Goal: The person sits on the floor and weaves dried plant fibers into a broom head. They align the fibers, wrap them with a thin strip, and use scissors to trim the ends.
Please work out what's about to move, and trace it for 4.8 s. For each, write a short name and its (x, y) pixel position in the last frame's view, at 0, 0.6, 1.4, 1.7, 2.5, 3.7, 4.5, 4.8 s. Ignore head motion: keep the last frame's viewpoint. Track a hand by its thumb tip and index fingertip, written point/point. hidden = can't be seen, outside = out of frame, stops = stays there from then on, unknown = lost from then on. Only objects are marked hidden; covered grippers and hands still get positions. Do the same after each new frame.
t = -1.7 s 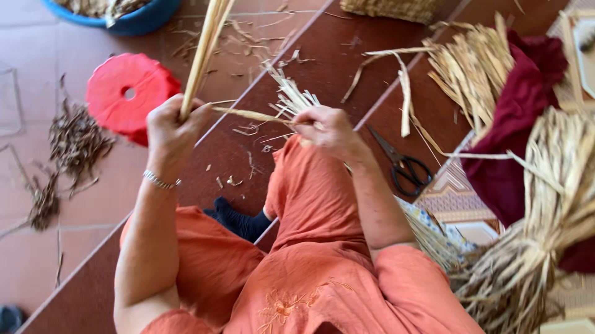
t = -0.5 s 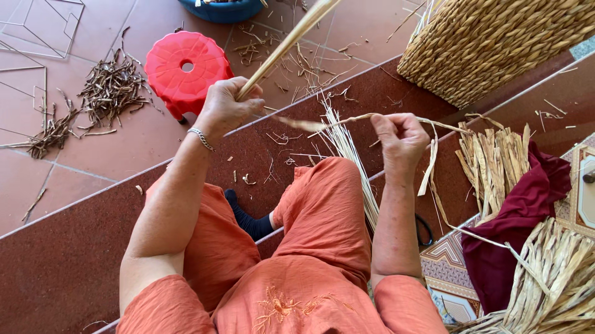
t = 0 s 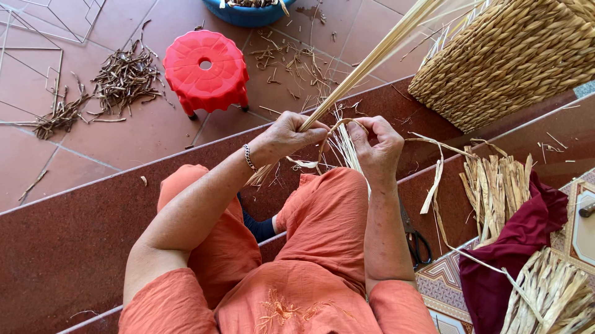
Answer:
slim bundle of pale thin fibers: (333, 98) (333, 99) (354, 104) (339, 92) (349, 95) (265, 64) (236, 56) (188, 51)
thin tan dried binding strip: (338, 124) (339, 124) (348, 128) (343, 118) (347, 117) (319, 93) (284, 107) (226, 72)
left hand: (326, 135)/(331, 136) (327, 140)/(329, 139) (327, 145)/(317, 139) (326, 144)/(312, 134) (331, 142)/(332, 139) (287, 76)/(290, 81) (242, 42)/(241, 43) (194, 30)/(195, 35)
right hand: (352, 122)/(353, 121) (351, 120)/(354, 118) (373, 114)/(377, 127) (361, 115)/(358, 121) (359, 110)/(358, 110) (360, 100)/(354, 100) (337, 135)/(331, 150) (368, 132)/(355, 139)

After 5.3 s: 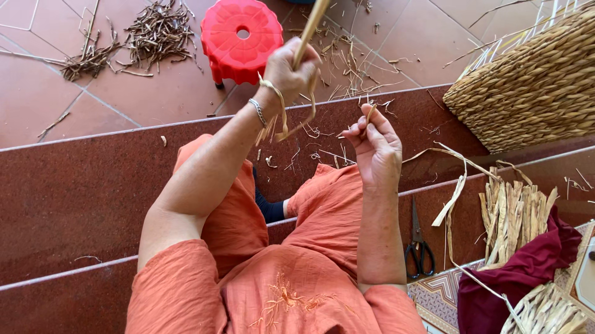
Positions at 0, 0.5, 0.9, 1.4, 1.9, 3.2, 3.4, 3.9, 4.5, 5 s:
slim bundle of pale thin fibers: (303, 51) (355, 83) (359, 82) (359, 78) (362, 74) (364, 65) (364, 62) (365, 64) (359, 65) (350, 64)
thin tan dried binding strip: (311, 107) (360, 91) (347, 88) (350, 86) (351, 81) (351, 70) (353, 65) (353, 74) (346, 73) (339, 73)
left hand: (319, 61)/(316, 60) (334, 82)/(348, 83) (342, 87)/(350, 80) (341, 86)/(347, 82) (344, 80)/(342, 74) (347, 74)/(342, 68) (347, 71)/(344, 67) (348, 75)/(345, 66) (339, 69)/(335, 63) (327, 59)/(323, 57)
right hand: (370, 124)/(367, 110) (364, 98)/(372, 91) (352, 101)/(363, 87) (360, 101)/(359, 92) (354, 90)/(355, 85) (355, 74)/(366, 68) (355, 73)/(358, 68) (359, 76)/(354, 81) (353, 75)/(355, 81) (348, 83)/(348, 90)

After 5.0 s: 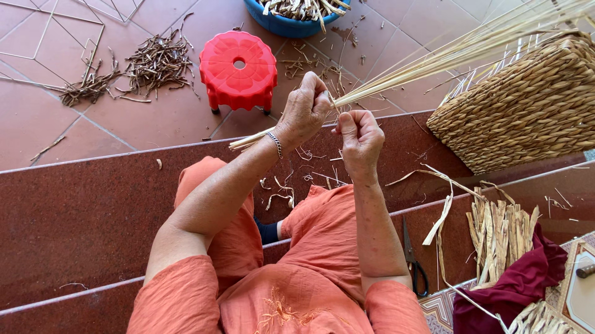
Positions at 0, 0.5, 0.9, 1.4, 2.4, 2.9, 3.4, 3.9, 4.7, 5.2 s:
slim bundle of pale thin fibers: (346, 98) (308, 71) (283, 106) (313, 114) (79, 198) outside (23, 299) hidden hidden hidden
thick bundle of pale thin fibers: hidden (363, 172) (363, 172) (376, 238) (381, 219) (359, 170) (335, 116) (307, 53) (316, 84) (333, 101)
thin tan dried binding strip: (335, 105) (298, 74) (295, 87) (291, 102) (80, 202) hidden hidden hidden hidden hidden
left hand: (323, 93)/(319, 90) (299, 76)/(294, 57) (282, 96)/(269, 103) (282, 108)/(282, 105) (76, 217)/(66, 207) outside (89, 197)/(86, 192) (305, 32)/(307, 24) (335, 76)/(334, 77) (344, 110)/(340, 104)
right hand: (343, 114)/(343, 121) (370, 146)/(370, 144) (374, 257)/(396, 246) (363, 266)/(371, 255) (394, 226)/(396, 224) (372, 169)/(374, 169) unknown

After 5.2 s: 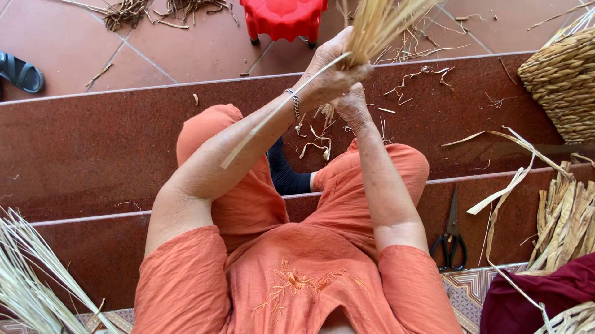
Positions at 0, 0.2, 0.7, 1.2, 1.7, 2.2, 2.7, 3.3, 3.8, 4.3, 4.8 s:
thick bundle of pale thin fibers: (361, 48) (345, 25) (316, 12) (315, 50) (303, 3) (342, 60) (346, 61) (366, 60) (366, 65) (374, 59) (385, 62)
left hand: (374, 65)/(370, 55) (363, 27)/(368, 33) outside (302, 72)/outside (297, 4)/(295, 7) (314, 51)/(323, 46) (325, 53)/(330, 50) (324, 65)/(319, 59) (333, 54)/(327, 60) (336, 59)/(331, 59) (337, 67)/(330, 64)
right hand: (311, 83)/(319, 64) (306, 90)/(318, 59) (368, 53)/(375, 41) (383, 57)/(393, 52) (485, 58)/(496, 43) (520, 80)/(457, 38) (500, 85)/(441, 48) (447, 69)/(448, 59) (449, 99)/(449, 83) (414, 133)/(407, 113) (468, 56)/(494, 53)

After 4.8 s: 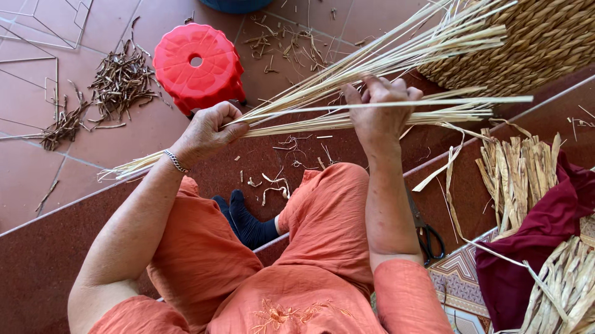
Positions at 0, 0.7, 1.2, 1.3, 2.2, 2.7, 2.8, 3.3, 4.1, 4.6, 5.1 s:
thick bundle of pale thin fibers: (284, 109) (271, 96) (293, 112) (293, 114) (282, 109) (281, 108) (284, 112) (293, 114) (290, 111) (290, 112) (280, 101)
left hand: (245, 126)/(240, 125) (234, 116)/(230, 119) (243, 129)/(239, 122) (243, 129)/(240, 121) (242, 119)/(241, 113) (247, 119)/(247, 113) (251, 124)/(252, 112) (260, 129)/(257, 124) (256, 114)/(259, 125) (252, 111)/(259, 122) (254, 111)/(250, 115)
right hand: (345, 85)/(365, 77) (451, 129)/(449, 135) (391, 111)/(392, 97) (388, 110)/(387, 100) (385, 126)/(389, 108) (390, 129)/(394, 113) (392, 129)/(395, 113) (333, 133)/(334, 118) (331, 131)/(329, 125) (331, 132)/(329, 126) (313, 143)/(304, 141)

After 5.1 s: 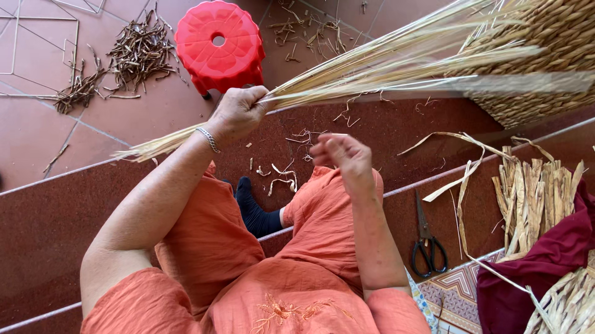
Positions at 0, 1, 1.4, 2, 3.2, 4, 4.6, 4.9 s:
thick bundle of pale thin fibers: (302, 91) (352, 134) (352, 132) (341, 120) (334, 97) (295, 82) (290, 72) (292, 68)
left hand: (273, 98)/(268, 103) (296, 158)/(295, 140) (300, 147)/(301, 152) (301, 138)/(302, 138) (300, 111)/(302, 111) (295, 97)/(288, 97) (295, 89)/(288, 90) (291, 84)/(288, 90)
right hand: (333, 142)/(323, 137) (351, 128)/(345, 121) (351, 127)/(345, 117) (350, 146)/(345, 144) (354, 143)/(356, 143) (317, 158)/(314, 162) (284, 162)/(281, 159) (277, 174)/(276, 170)

